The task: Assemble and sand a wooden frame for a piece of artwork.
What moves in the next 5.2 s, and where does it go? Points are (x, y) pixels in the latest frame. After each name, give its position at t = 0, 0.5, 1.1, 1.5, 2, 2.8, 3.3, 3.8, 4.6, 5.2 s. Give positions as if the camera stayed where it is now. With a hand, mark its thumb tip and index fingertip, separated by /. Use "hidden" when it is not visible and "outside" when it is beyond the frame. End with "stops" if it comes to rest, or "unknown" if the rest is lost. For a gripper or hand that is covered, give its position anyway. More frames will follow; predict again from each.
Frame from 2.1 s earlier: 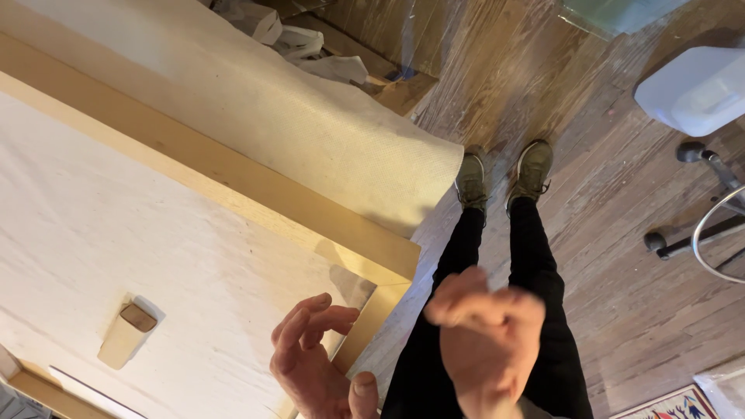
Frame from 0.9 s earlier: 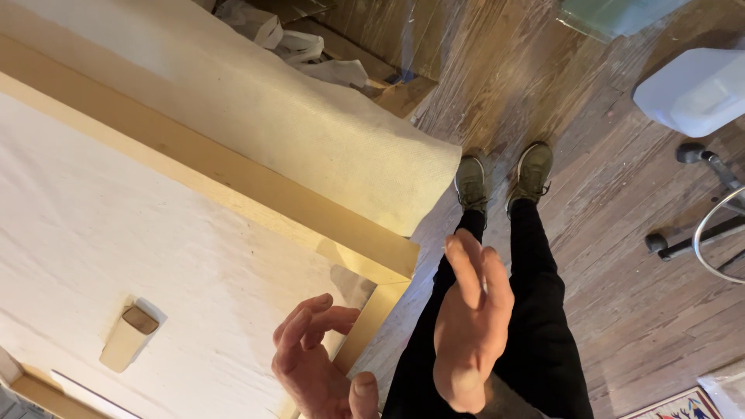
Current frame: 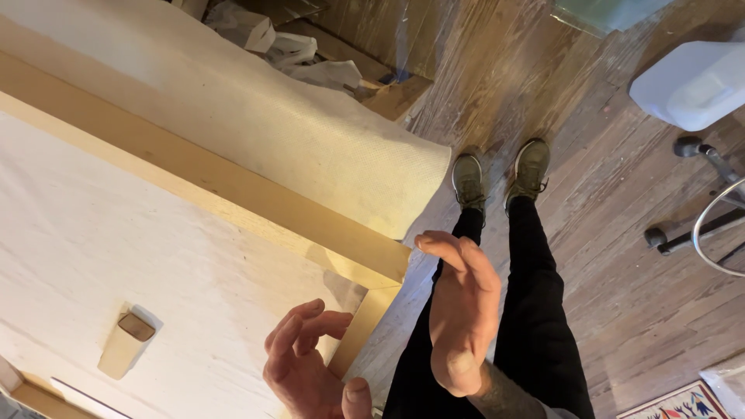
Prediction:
left hand: (357, 374)/(290, 317) (358, 373)/(291, 315) (359, 375)/(293, 317) (357, 374)/(296, 314) outside/(293, 364) outside outside outside outside outside
right hand: (457, 352)/(467, 240) (474, 391)/(460, 258) (444, 377)/(482, 249) (491, 394)/(530, 296) (410, 276)/(366, 271) outside outside outside outside outside

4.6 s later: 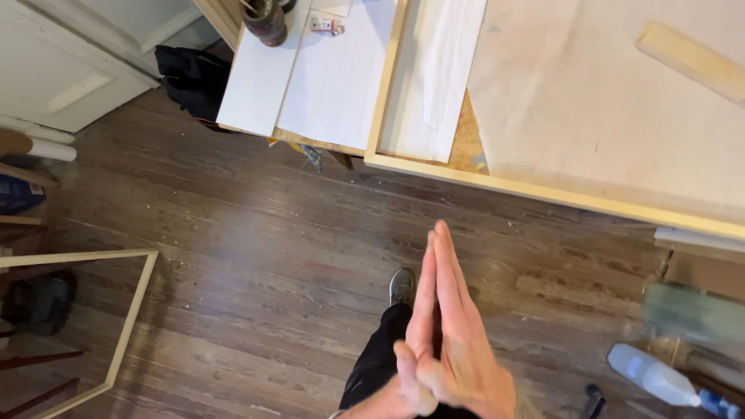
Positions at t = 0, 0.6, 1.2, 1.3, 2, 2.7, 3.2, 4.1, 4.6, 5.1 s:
left hand: (394, 343)/(429, 251) (387, 366)/(408, 257) (384, 360)/(419, 257) (402, 352)/(423, 264) (552, 354)/(537, 281) (561, 345)/(576, 339) (381, 343)/(429, 353) (453, 378)/(469, 369) (434, 377)/(464, 371) (452, 375)/(475, 359)
right hand: (413, 337)/(448, 236) (398, 356)/(424, 245) (389, 340)/(430, 244) (398, 350)/(431, 245) (731, 300)/(569, 246) (688, 338)/(543, 304) (589, 388)/(463, 315) (549, 370)/(455, 368) (554, 370)/(442, 371) (502, 360)/(459, 369)

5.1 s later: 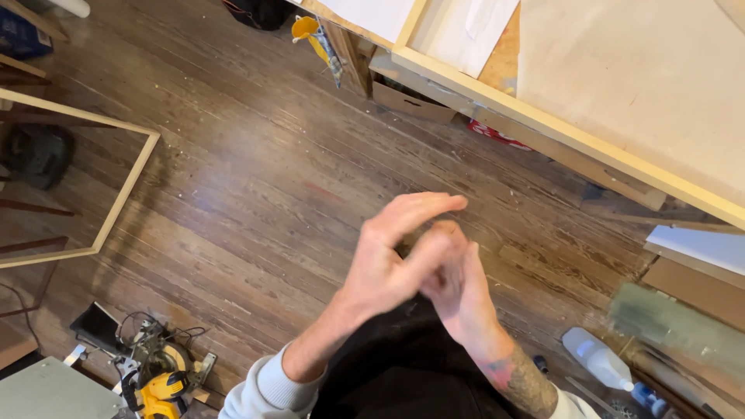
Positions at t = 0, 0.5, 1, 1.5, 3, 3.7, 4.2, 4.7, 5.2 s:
large light wooden frame: (576, 140) (576, 140) (576, 140) (576, 140) (576, 140) (576, 140) (681, 173) (699, 186) (692, 166)
left hand: (429, 220)/(455, 214) (452, 244)/(454, 225) (402, 186)/(428, 208) (384, 194)/(449, 183) (744, 243)/(740, 240) outside/(743, 197) outside/(737, 163) (580, 145)/(548, 149) (623, 126)/(573, 129)
right hand: (477, 242)/(432, 248) (487, 189)/(481, 172) (496, 188)/(490, 207) (502, 177)/(485, 152) outside outside outside outside outside

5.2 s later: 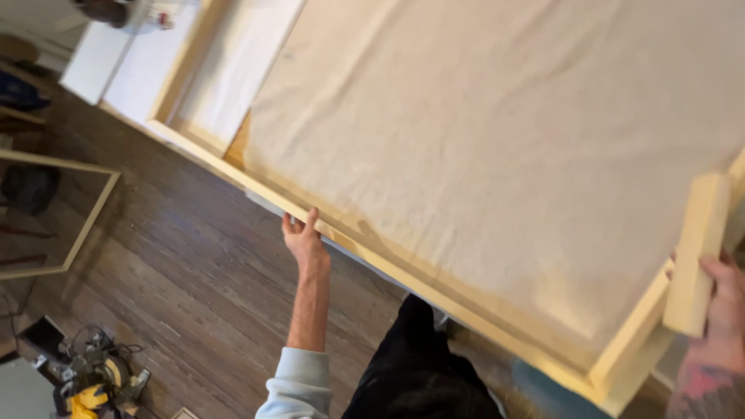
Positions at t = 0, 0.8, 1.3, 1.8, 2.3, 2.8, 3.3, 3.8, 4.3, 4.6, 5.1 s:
wooden sanding block: (696, 254) outside outside (599, 405) (616, 415) (589, 403) (598, 393) (626, 396) (612, 408) (623, 412) (599, 407)
large light wooden frame: (361, 251) (386, 272) (438, 280) (441, 286) (438, 287) (435, 283) stops
left hand: (312, 212)/(288, 209) (306, 206)/(299, 202) (384, 244)/(362, 228) (509, 286)/(500, 249) (501, 282)/(497, 251) stops
right hand: (704, 264)/(697, 243) outside outside (564, 415)/(578, 395) (582, 409)/(594, 392) (578, 408)/(588, 392) (579, 403)/(593, 390) (595, 396)/(609, 382) (584, 406)/(597, 392) (592, 407)/(603, 394) (585, 412)/(595, 397)

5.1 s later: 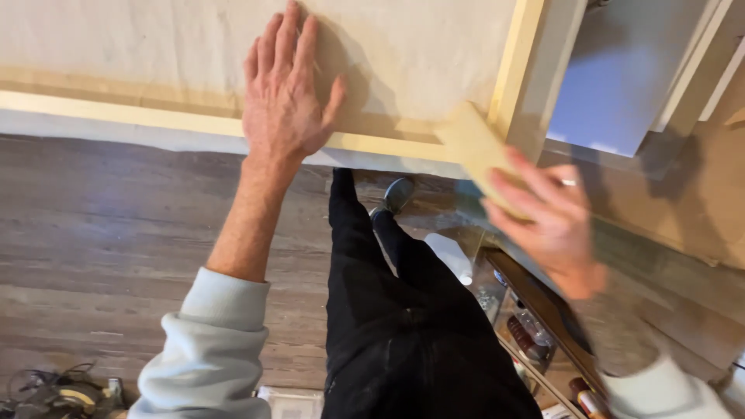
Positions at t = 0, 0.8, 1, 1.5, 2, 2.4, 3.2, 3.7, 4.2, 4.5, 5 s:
wooden sanding block: (494, 170) (478, 151) (516, 132) (529, 155) (491, 167) (535, 137) (527, 153) (502, 162) (488, 160) (494, 165) (493, 142)
right hand: (498, 197)/(502, 171) (489, 183)/(499, 158) (495, 173)/(508, 148) (499, 185)/(509, 160) (495, 194)/(499, 170) (511, 180)/(517, 157) (503, 185)/(512, 163) (494, 190)/(507, 163) (492, 190)/(505, 164) (499, 190)/(507, 164) (501, 176)/(509, 151)

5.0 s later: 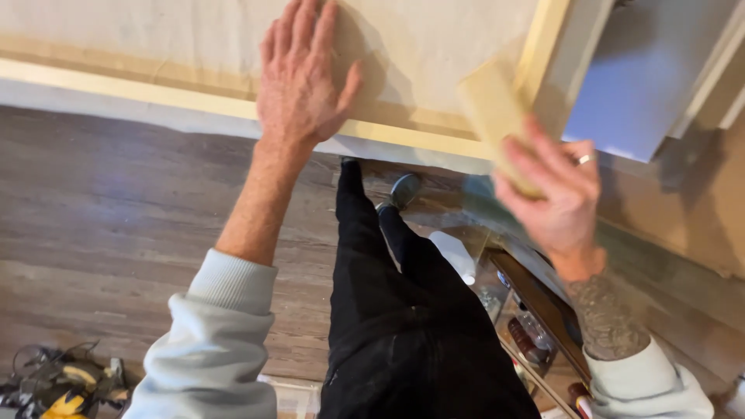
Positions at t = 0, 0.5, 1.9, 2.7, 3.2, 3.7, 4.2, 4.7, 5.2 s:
wooden sanding block: (506, 140) (535, 121) (516, 165) (493, 148) (532, 134) (529, 163) (495, 160) (534, 132) (528, 159)
right hand: (512, 175)/(522, 150) (513, 167)/(525, 140) (508, 193)/(518, 163) (501, 180)/(513, 155) (507, 174)/(525, 147) (505, 186)/(520, 161) (499, 179)/(510, 156) (511, 165)/(522, 138) (510, 184)/(517, 162)

